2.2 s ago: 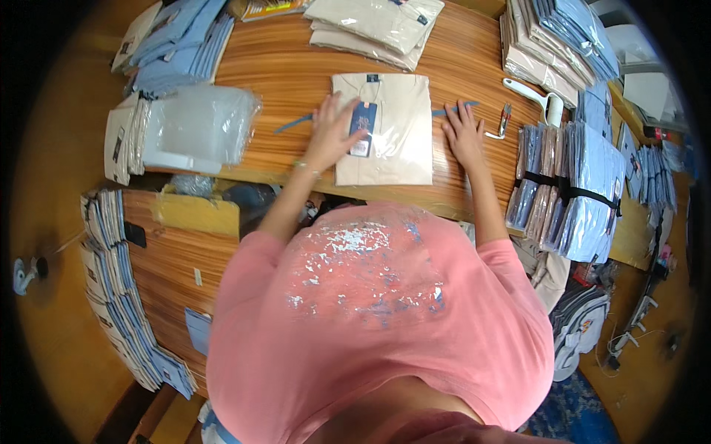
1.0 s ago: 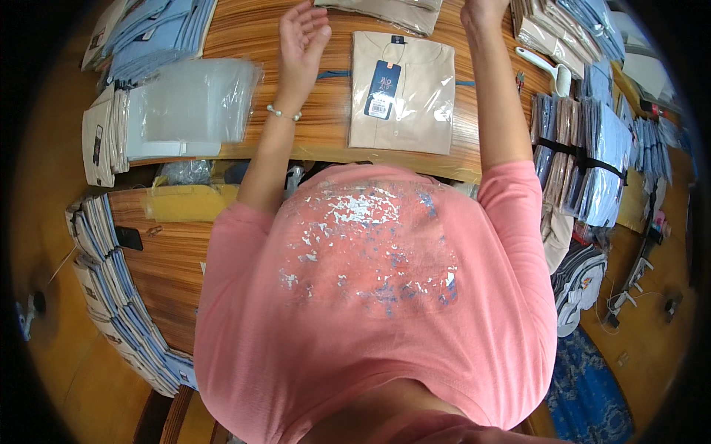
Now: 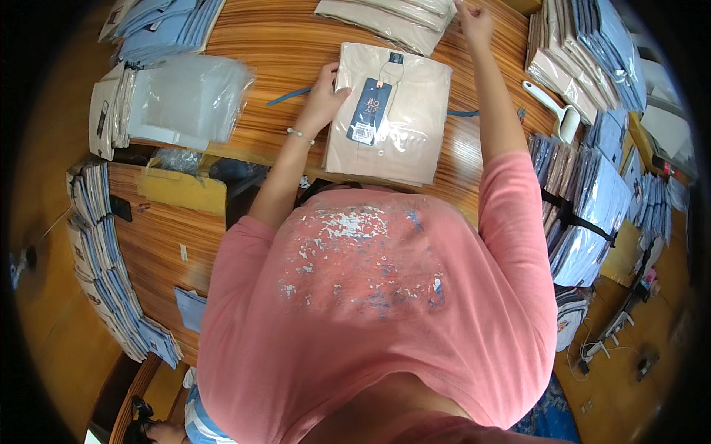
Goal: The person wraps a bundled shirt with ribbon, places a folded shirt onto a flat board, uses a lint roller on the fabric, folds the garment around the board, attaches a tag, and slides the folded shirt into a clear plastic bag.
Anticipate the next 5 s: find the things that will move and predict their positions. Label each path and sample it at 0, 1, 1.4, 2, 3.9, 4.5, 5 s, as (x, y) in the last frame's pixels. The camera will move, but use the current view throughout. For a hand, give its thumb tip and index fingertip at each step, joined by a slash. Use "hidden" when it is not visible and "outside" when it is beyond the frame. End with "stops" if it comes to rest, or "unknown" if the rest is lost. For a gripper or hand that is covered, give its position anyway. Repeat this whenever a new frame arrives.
bagged cream shirt: (394, 11) (402, 100) (392, 113) (387, 115) (361, 169) hidden hidden
bagged cream shirt: hidden hidden hidden hidden (404, 96) (387, 115) (394, 118)
left hand: (351, 90)/(338, 64) (353, 78)/(360, 76) (359, 103)/(343, 81) (347, 98)/(324, 76) (305, 78)/(337, 76) (325, 119)/(338, 118) (336, 151)/(332, 130)
right hand: (448, 9)/(455, 12) (480, 111)/(469, 100) (467, 15)/(470, 16) outside outside (446, 159)/(431, 152) (415, 191)/(422, 174)

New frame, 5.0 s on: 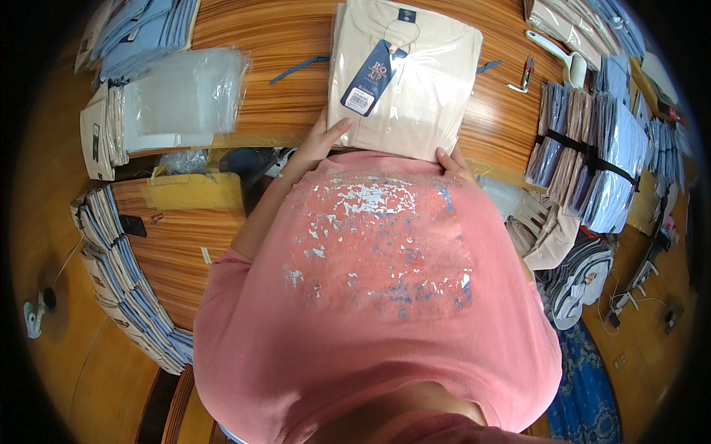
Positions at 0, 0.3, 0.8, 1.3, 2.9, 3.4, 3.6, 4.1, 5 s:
bagged cream shirt: (404, 80) (401, 87) (404, 85) (403, 67) (406, 55) stops
left hand: (352, 121)/(342, 101) (319, 31)/(305, 27) (378, 25)/(365, 17) (354, 94)/(354, 89) outside outside outside outside outside
right hand: (439, 151)/(441, 134) (493, 64)/(503, 61) (467, 38)/(448, 40) (454, 100)/(447, 93) outside outside outside outside outside

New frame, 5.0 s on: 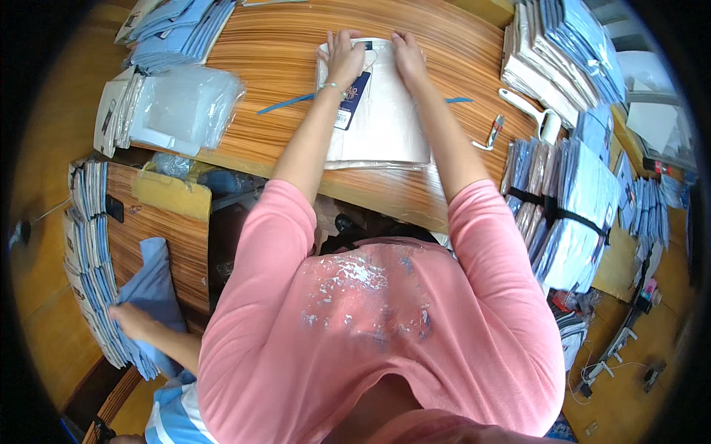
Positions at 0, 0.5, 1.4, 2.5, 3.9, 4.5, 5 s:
bagged cream shirt: (373, 104) (370, 106) (371, 110) (377, 144) (377, 144) (377, 136) (373, 137)
blue ribbon: (287, 102) (287, 102) (287, 102) (287, 102) (446, 148) (331, 122) (331, 123)
left hand: (363, 44)/(362, 33) (366, 57)/(358, 42) (362, 53)/(356, 41) (369, 82)/(365, 64) (346, 106)/(342, 112) (381, 131)/(375, 131) (383, 144)/(380, 135)
right hand: (396, 35)/(395, 31) (369, 56)/(371, 46) (366, 49)/(373, 39) (434, 93)/(438, 90) (460, 145)/(459, 149) (405, 135)/(410, 134) (387, 128)/(390, 130)

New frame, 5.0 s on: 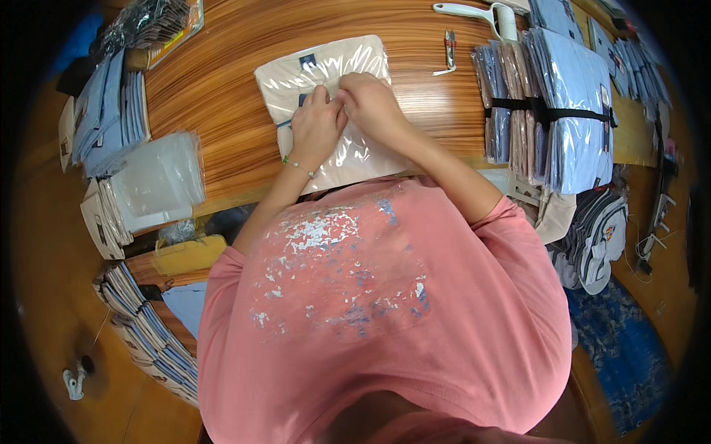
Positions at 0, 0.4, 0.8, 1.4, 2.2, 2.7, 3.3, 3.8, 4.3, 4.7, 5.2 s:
bagged cream shirt: (333, 111) (329, 108) (328, 112) (331, 115) (324, 117) (320, 116) stops
blue ribbon: (284, 123) (377, 106) (381, 109) (314, 141) (308, 132) (334, 113) (349, 117) (345, 115) (362, 101) (362, 103) (349, 102)
left hand: (344, 114)/(338, 107) (341, 125)/(339, 114) (346, 116)/(341, 100) (348, 113)/(336, 88) (336, 105)/(332, 107) (329, 106)/(321, 99) (355, 86)/(352, 103) (314, 74)/(321, 76) (349, 109)/(351, 105) (336, 99)/(334, 101) (337, 98)/(335, 100)
right hand: (338, 101)/(342, 100) (300, 119)/(307, 119) (309, 116)/(315, 112) (338, 96)/(335, 80) (347, 110)/(347, 99) (400, 94)/(401, 94) (375, 100)/(378, 100) (365, 107)/(368, 106) (338, 106)/(335, 100) (338, 104)/(338, 100) (337, 90)/(339, 82)

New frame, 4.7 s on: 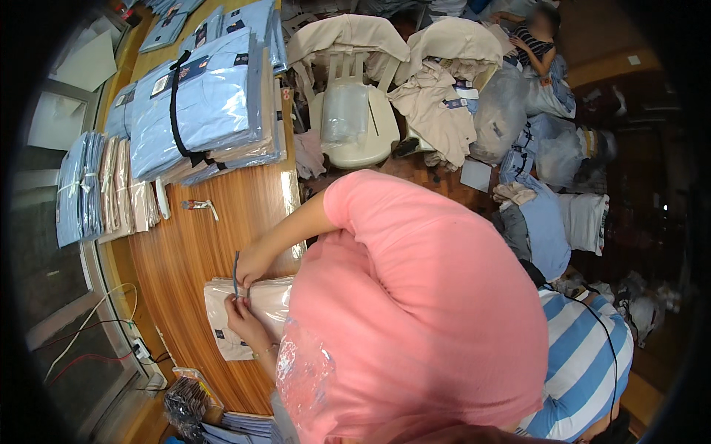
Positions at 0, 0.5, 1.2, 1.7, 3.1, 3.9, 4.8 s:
blue ribbon: (238, 284) (237, 295) (237, 306) (242, 292) (257, 276) (247, 270) (249, 263)
left hand: (239, 299)/(241, 298) (240, 294)/(245, 292) (245, 298)/(244, 297) (241, 296)/(238, 288) (258, 287)/(238, 289) stops
right hand: (248, 290)/(247, 287) (233, 297)/(229, 292) (254, 296)/(252, 294) (244, 294)/(239, 296) (253, 275)/(245, 268) (239, 265)/(235, 264) (246, 263)/(241, 260)

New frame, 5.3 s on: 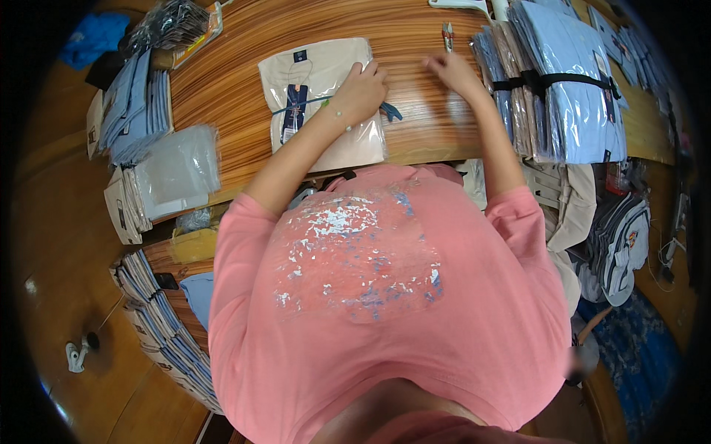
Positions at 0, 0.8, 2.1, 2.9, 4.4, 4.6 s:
bagged cream shirt: (324, 104) (325, 106) (325, 106) (320, 110) (362, 156) (378, 210)
blue ribbon: (383, 109) (355, 97) (345, 96) (339, 99) (387, 185) (399, 216)
red thread snips: (448, 38) (406, 100) (372, 120) (454, 52) stops
left hand: (376, 96)/(380, 91) (354, 107)/(356, 101) (361, 112)/(359, 109) (263, 102)/(254, 104) (323, 191)/(298, 179) (338, 230)/(329, 221)
right hand: (421, 67)/(427, 65) (405, 90)/(394, 95) (364, 102)/(362, 118) (392, 76)/(401, 65) (410, 175)/(411, 132) (419, 204)/(415, 180)

